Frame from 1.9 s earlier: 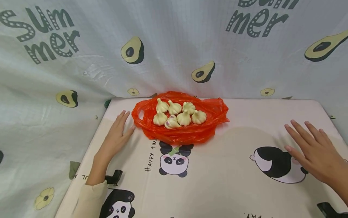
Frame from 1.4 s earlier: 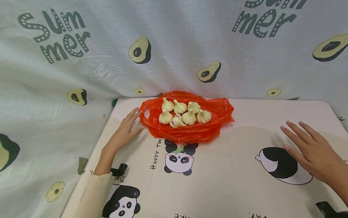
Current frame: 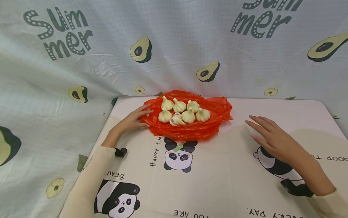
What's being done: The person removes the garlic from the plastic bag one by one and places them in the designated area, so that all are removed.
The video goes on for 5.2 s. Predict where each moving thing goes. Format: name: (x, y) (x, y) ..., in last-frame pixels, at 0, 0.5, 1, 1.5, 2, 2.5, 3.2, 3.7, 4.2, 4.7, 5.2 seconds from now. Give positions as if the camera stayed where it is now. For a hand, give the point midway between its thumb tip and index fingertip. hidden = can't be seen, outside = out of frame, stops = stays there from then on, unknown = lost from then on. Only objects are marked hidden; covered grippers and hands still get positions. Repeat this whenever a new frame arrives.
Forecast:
white garlic bulb: (203, 115) (203, 115) (203, 115) (203, 115) (203, 115) (203, 115) (202, 116) (204, 116) (206, 117) (216, 119) (226, 116)
right hand: (246, 131) (227, 123) (213, 116) (208, 114) (200, 113) (199, 113) (200, 115) (202, 116) (204, 117) (214, 119) (225, 116)

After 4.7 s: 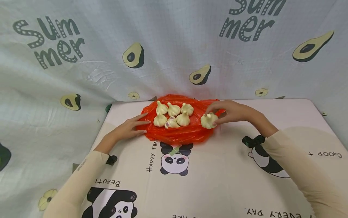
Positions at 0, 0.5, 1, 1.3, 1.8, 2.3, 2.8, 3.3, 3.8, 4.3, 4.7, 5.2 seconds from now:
white garlic bulb: (209, 121) (219, 117) (228, 115) (231, 114) (235, 112) (239, 111) (241, 110) (241, 107) stops
right hand: (207, 121) (218, 117) (228, 115) (231, 114) (235, 112) (238, 112) (240, 110) (240, 105) (236, 105) (236, 105) (237, 100) (230, 100)

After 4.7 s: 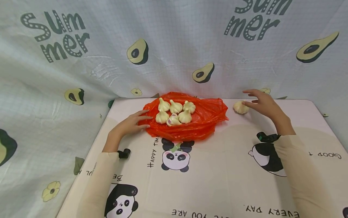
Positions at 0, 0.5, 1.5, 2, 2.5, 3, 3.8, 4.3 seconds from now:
white garlic bulb: (189, 107) (189, 107) (189, 107) (189, 107) (189, 107) (189, 107) (190, 105) (195, 102)
right hand: (240, 99) (233, 99) (208, 108) (197, 110) (190, 107) (186, 105) (187, 106) (191, 103)

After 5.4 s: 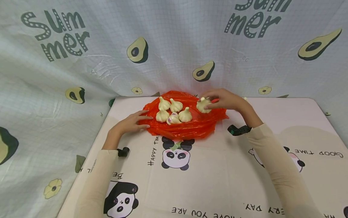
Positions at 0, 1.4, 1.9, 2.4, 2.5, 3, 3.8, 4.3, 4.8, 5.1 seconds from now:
white garlic bulb: (204, 105) (221, 117) (229, 116) (239, 114) (240, 114) (245, 113) (254, 109) (258, 108) stops
right hand: (200, 105) (218, 118) (228, 117) (237, 115) (238, 115) (243, 113) (252, 110) (256, 108) (255, 104) (256, 104)

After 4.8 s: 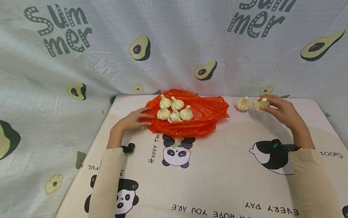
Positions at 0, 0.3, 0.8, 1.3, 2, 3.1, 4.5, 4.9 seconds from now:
right hand: (257, 104) (257, 104) (256, 100) (255, 102) (253, 103) (258, 93) (226, 106) (219, 110)

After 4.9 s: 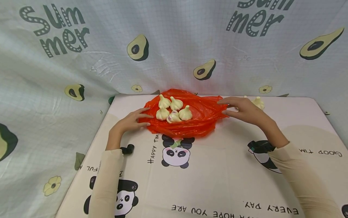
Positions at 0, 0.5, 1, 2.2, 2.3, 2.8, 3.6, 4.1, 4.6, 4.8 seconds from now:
white garlic bulb: (185, 114) (185, 114) (185, 114) (185, 113) (185, 113) (186, 112) (193, 111) (202, 114) (207, 117) (208, 117)
right hand: (218, 109) (208, 110) (195, 110) (181, 112) (181, 112) (181, 112) (189, 113) (197, 115) (201, 118) (203, 119)

